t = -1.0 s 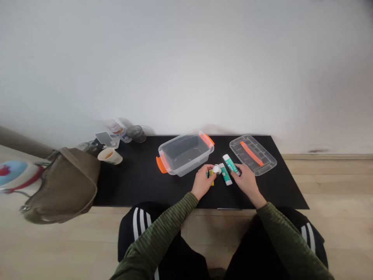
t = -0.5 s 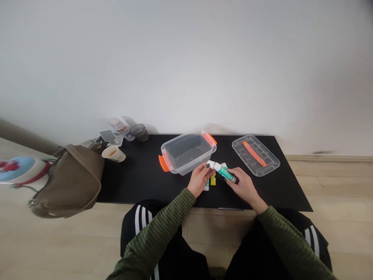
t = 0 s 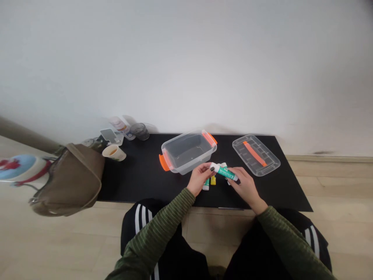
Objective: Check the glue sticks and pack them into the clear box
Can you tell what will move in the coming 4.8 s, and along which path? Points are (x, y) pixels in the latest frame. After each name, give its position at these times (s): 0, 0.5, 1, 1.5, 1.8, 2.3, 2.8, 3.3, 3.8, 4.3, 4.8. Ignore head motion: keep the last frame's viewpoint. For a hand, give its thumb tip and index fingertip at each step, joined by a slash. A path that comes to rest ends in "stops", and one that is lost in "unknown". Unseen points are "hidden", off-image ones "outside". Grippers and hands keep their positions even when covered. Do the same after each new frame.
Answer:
green and white glue stick: (227, 173) (226, 174) (220, 179) (202, 176) (201, 176) (199, 176) (198, 175) hidden hidden hidden hidden
white glue stick cap: (213, 166) (213, 167) (213, 167) (203, 169) (201, 170) (200, 169) (199, 169) hidden hidden hidden hidden
green and white glue stick: (225, 167) (225, 167) (225, 167) (225, 167) (225, 175) (226, 173) (225, 172) (228, 171) (224, 173) stops
white glue stick cap: hidden hidden (219, 166) (219, 166) (219, 166) (219, 166) (219, 171) (216, 166) (210, 165) (211, 166) (212, 167)
left hand: (214, 169)/(214, 165) (214, 171)/(214, 168) (216, 173)/(214, 168) (204, 174)/(202, 166) (202, 175)/(200, 171) (211, 175)/(213, 169) (219, 176)/(221, 173) (215, 169)/(215, 162) (210, 165)/(210, 164) (212, 167)/(212, 164) (213, 169)/(214, 165)
right hand: (230, 178)/(227, 170) (230, 180)/(227, 172) (222, 185)/(219, 179) (230, 175)/(226, 174) (231, 176)/(228, 172) (228, 177)/(228, 172) (227, 178)/(227, 174) (228, 177)/(228, 174) (227, 181)/(225, 174) stops

